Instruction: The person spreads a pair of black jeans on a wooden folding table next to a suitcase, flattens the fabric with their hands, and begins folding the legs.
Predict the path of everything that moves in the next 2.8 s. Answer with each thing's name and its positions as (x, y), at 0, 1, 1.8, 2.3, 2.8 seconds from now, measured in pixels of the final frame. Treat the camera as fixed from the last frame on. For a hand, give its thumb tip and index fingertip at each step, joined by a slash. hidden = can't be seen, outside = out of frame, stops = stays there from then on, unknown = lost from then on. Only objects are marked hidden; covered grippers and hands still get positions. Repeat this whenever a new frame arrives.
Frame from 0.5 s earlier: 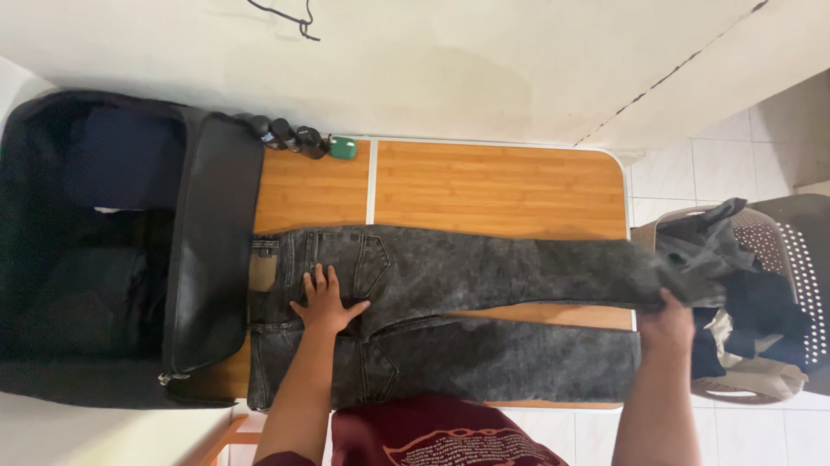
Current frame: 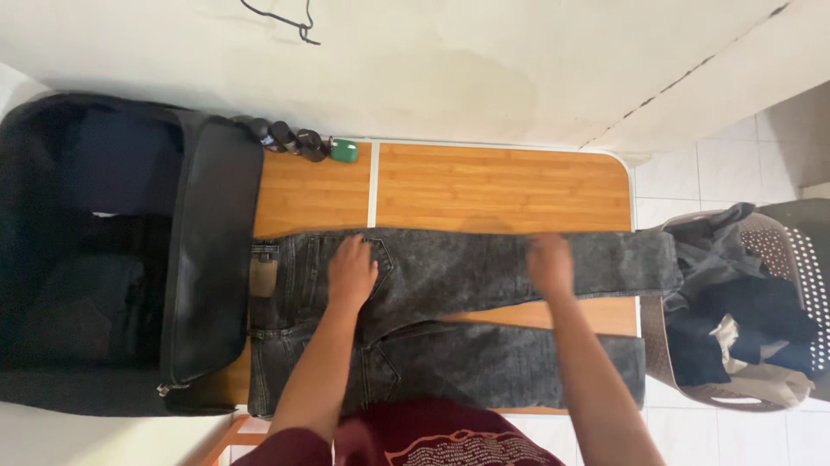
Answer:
black jeans: (441, 298) (431, 295) (399, 303) (400, 302) (411, 311)
left hand: (376, 265)/(362, 249) (334, 312)/(332, 296) (327, 346)/(303, 300) (322, 344)/(303, 303) (358, 305)/(362, 300)
right hand: (537, 249)/(533, 237) (421, 326)/(432, 324) (367, 333)/(385, 320) (382, 315)/(382, 303) (424, 326)/(429, 311)

